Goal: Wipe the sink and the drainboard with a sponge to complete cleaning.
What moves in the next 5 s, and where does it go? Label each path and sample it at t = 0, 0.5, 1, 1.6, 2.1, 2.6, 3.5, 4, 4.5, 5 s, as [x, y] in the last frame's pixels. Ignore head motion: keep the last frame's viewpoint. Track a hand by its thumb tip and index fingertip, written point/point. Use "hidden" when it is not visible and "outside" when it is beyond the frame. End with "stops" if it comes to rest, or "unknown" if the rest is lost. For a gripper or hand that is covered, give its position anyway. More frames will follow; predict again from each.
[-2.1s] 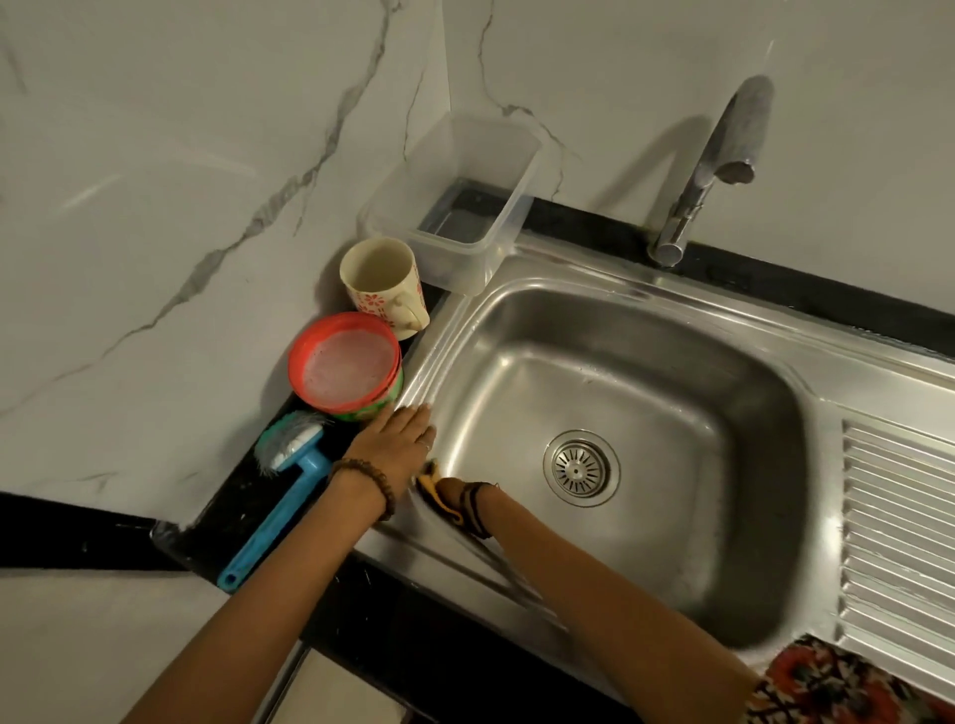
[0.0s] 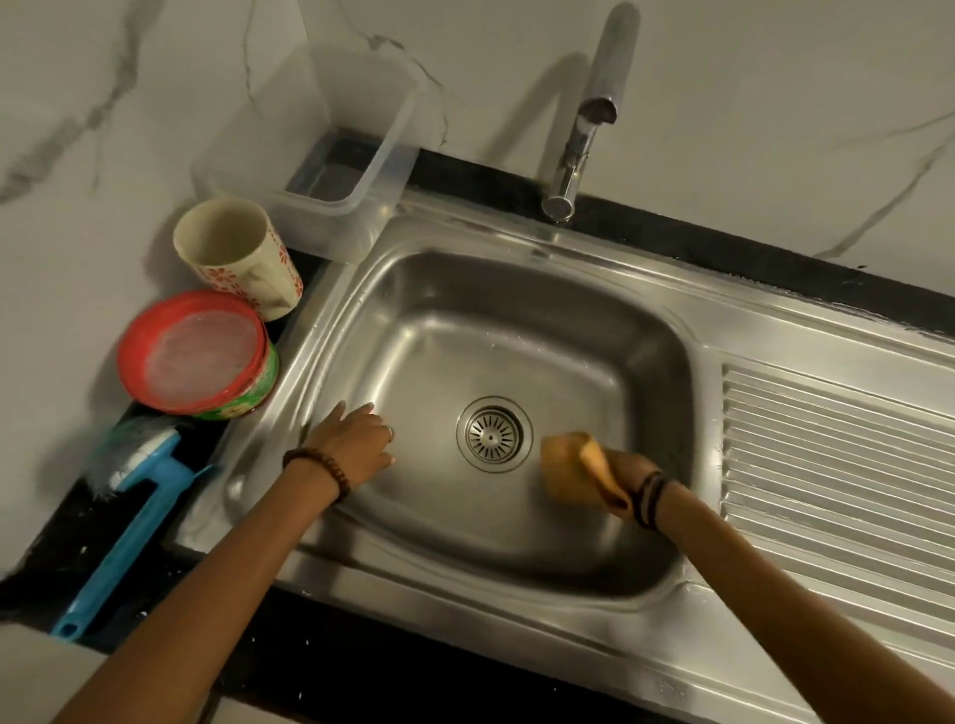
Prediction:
yellow sponge cloth: [576, 470] [499, 392] [448, 339] [478, 385] [575, 503] [389, 483] [402, 266] outside [340, 191] [358, 157]
left hand: [393, 442]/[392, 424] [322, 445]/[328, 417] [324, 411]/[348, 381] [333, 495]/[347, 473] [338, 490]/[337, 478] [331, 453]/[364, 384] [270, 257]/[279, 206] [260, 190]/[253, 160] [255, 186]/[242, 154] [168, 267]/[185, 227]

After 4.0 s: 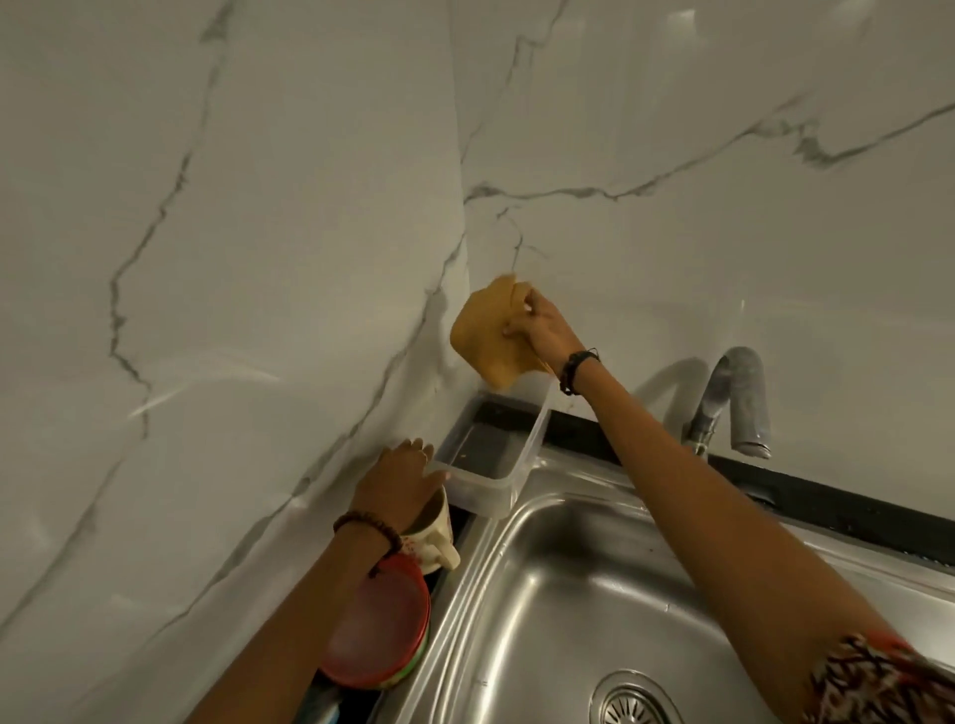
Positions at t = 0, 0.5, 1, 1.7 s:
yellow sponge cloth: [494, 331] [486, 448] [503, 422] [503, 422]
blue dish brush: [321, 708] [321, 708] [321, 708] outside
left hand: [440, 466]/[434, 438] [438, 464]/[427, 435] [376, 544]/[391, 507] outside
right hand: [501, 329]/[496, 310] [482, 408]/[483, 415] [425, 464]/[434, 485] outside

